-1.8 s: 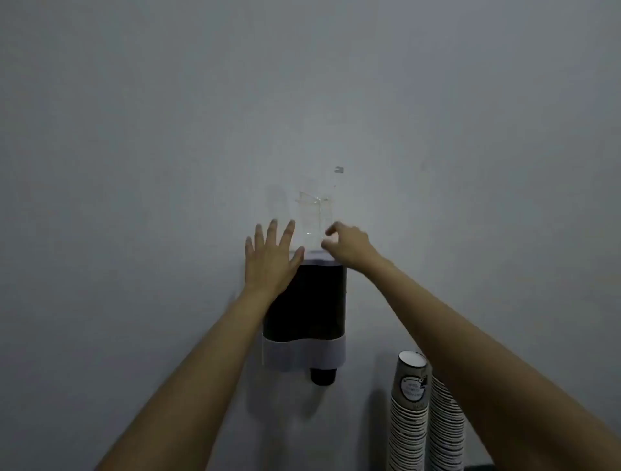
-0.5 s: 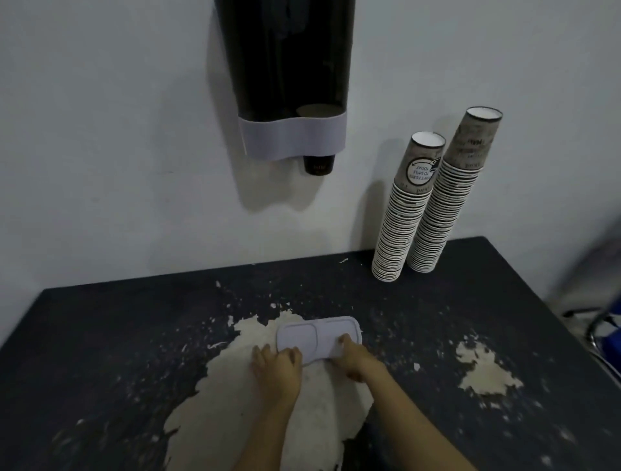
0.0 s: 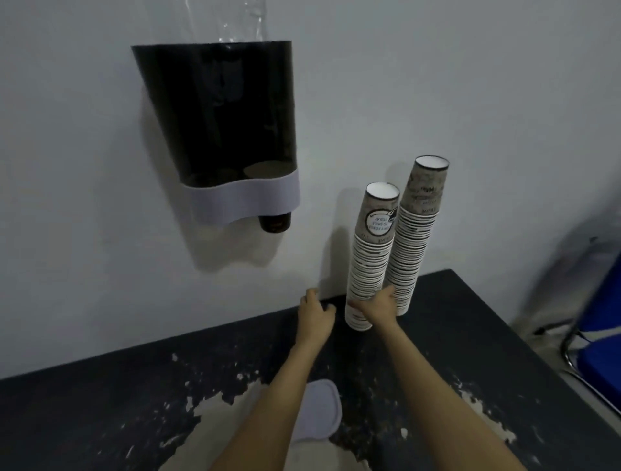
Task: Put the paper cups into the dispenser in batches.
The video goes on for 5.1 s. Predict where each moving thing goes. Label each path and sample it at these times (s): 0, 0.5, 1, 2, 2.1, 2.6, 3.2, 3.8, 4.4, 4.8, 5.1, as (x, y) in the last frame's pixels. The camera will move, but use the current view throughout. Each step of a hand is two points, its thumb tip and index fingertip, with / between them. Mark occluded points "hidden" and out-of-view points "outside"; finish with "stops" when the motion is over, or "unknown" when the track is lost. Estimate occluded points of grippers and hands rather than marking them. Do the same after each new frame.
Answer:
tall paper cup stack with round logo on top: (371, 257) (384, 261) (470, 271) (431, 237) (431, 237) (439, 238) stops
tall stack of mixed printed paper cups: (413, 235) (413, 235) (413, 235) (360, 245) (360, 246) (359, 250) (358, 251) (359, 260) stops
small batch of gray printed paper cups: hidden hidden hidden hidden hidden (362, 199) (362, 199) (366, 187) (387, 122) outside outside
left hand: (331, 303)/(318, 285) (373, 282)/(366, 259) (417, 261)/(376, 229) (377, 247)/(341, 217) (377, 245)/(340, 219) (370, 240)/(343, 215) (373, 240)/(346, 219) (376, 238)/(348, 220) (371, 133)/(324, 106) (265, 53)/(253, 50) (240, 191)/(225, 146)
right hand: (345, 301)/(384, 290) (353, 297)/(383, 279) (434, 309)/(475, 297) (401, 287)/(436, 276) (406, 298)/(428, 282) (353, 231)/(373, 197) (352, 229)/(371, 204) (356, 221)/(372, 194) (380, 168)/(399, 129) outside outside

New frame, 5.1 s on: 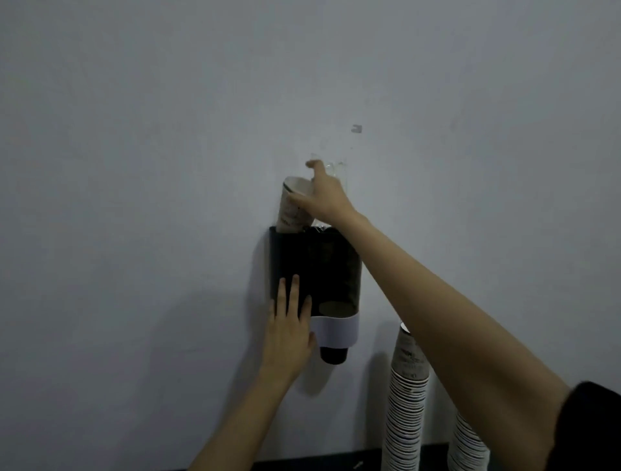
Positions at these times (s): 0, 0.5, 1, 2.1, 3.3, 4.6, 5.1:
small batch of gray printed paper cups: (296, 205) (300, 269) (305, 341) stops
small batch of gray printed paper cups: (411, 354) (411, 354) (411, 354) (429, 295) (296, 279) (296, 279) (293, 293)
left hand: (313, 328)/(307, 292) (314, 356)/(314, 332) (397, 412)/(365, 377) (403, 330)/(376, 304) (304, 364)/(304, 323) (326, 354)/(310, 323) unknown
right hand: (287, 191)/(306, 165) (299, 206)/(291, 216) (401, 379)/(436, 351) (420, 330)/(438, 305) (289, 210)/(283, 222) (288, 196)/(295, 229) unknown

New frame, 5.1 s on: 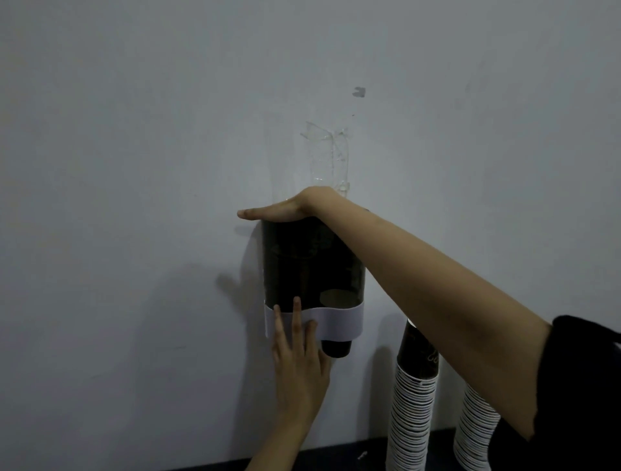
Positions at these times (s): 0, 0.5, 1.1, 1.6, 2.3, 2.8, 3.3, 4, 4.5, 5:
small batch of gray printed paper cups: (291, 283) (288, 297) (288, 297) (288, 297) (288, 297) hidden hidden hidden hidden hidden
small batch of dark brown paper cups: (419, 352) (419, 352) (419, 352) (421, 338) (420, 303) (373, 199) (291, 221) (291, 252) (290, 291) (290, 291)

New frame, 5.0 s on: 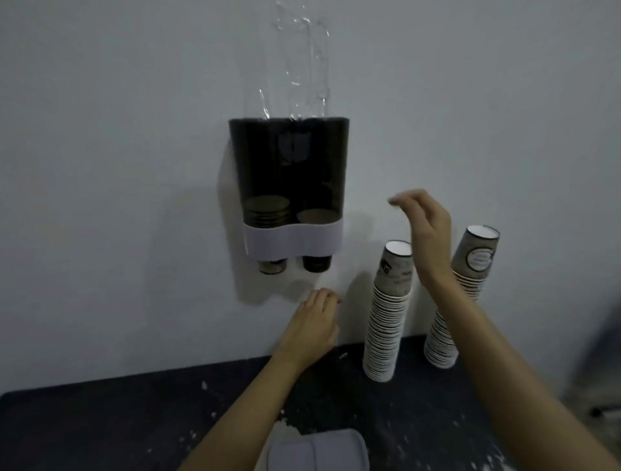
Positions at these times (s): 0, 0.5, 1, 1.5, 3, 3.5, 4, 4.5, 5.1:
tall stack of mixed printed paper cups: (388, 312) (391, 310) (388, 329) (390, 319) (390, 319) (388, 325) (390, 317) stops
small batch of gray printed paper cups: (395, 268) (396, 272) (401, 259) (409, 226) (269, 201) (269, 201) (269, 201) (269, 201) hidden
small batch of dark brown paper cups: hidden hidden hidden (396, 277) (396, 277) (393, 276) (419, 226) (371, 182) (265, 150)
left hand: (330, 318)/(339, 300) (391, 312)/(372, 285) (398, 310)/(378, 285) (398, 225)/(375, 194) (321, 313)/(326, 310) (388, 319)/(374, 293) (395, 309)/(366, 283) (341, 195)/(331, 179) (301, 281)/(296, 255)
right hand: (396, 199)/(388, 206) (381, 302)/(401, 273) (381, 286)/(399, 268) (415, 259)/(427, 221) (372, 146)/(373, 142) (375, 304)/(395, 272) (393, 251)/(420, 227) (391, 191)/(414, 130) (237, 107)/(269, 94)

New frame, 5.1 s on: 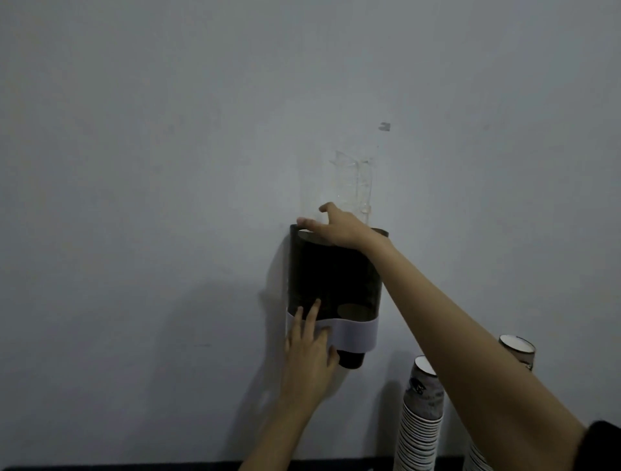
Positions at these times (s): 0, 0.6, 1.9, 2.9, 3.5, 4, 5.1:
tall stack of mixed printed paper cups: (420, 422) (420, 422) (420, 440) (421, 433) stops
small batch of dark brown paper cups: (313, 251) (312, 287) (312, 287) (312, 287) (312, 287) hidden hidden
small batch of gray printed paper cups: (424, 387) (424, 387) (424, 389) (429, 327) (332, 196) (311, 255) (310, 277)
left hand: (335, 376)/(332, 348) (350, 362)/(350, 348) (426, 439)/(403, 408) (396, 318)/(401, 306) (322, 384)/(314, 349) (330, 383)/(319, 353) (345, 399)/(350, 389)
right hand: (299, 220)/(321, 208) (396, 226)/(386, 232) (408, 421)/(433, 381) (443, 361)/(448, 297) (314, 173)/(345, 152) (294, 221)/(312, 226) (337, 230)/(335, 227)

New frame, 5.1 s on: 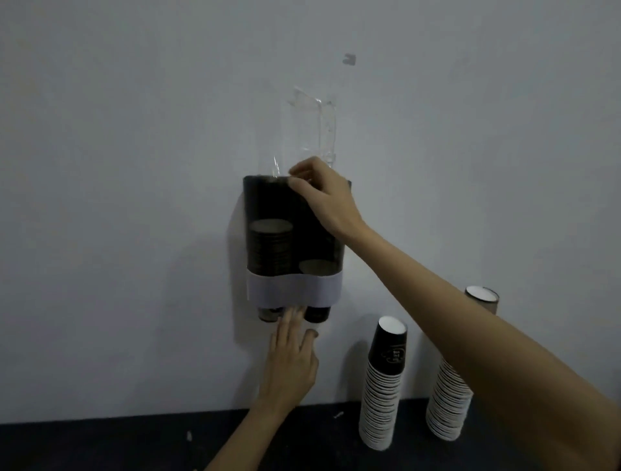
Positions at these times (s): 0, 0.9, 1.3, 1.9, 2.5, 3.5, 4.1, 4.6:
tall stack of mixed printed paper cups: (383, 383) (388, 385) (387, 391) (383, 388) (383, 388) (383, 388) (385, 401) (388, 391)
small batch of black paper cups with white logo: (389, 345) (388, 349) (389, 343) (389, 288) (289, 146) (269, 224) stops
small batch of dark brown paper cups: hidden hidden hidden (387, 355) (387, 355) (387, 355) (389, 357) (408, 310)
left hand: (308, 353)/(314, 344) (384, 386)/(375, 363) (392, 386)/(376, 359) (361, 280)/(356, 261) (292, 304)/(281, 255) (353, 392)/(351, 356) (387, 400)/(375, 372) (375, 327)/(359, 301)
right hand: (291, 180)/(290, 177) (372, 376)/(393, 344) (375, 369)/(395, 338) (402, 319)/(414, 259) (275, 122)/(305, 108) (388, 331)/(403, 315) (371, 387)/(392, 363) (391, 347)/(412, 320)

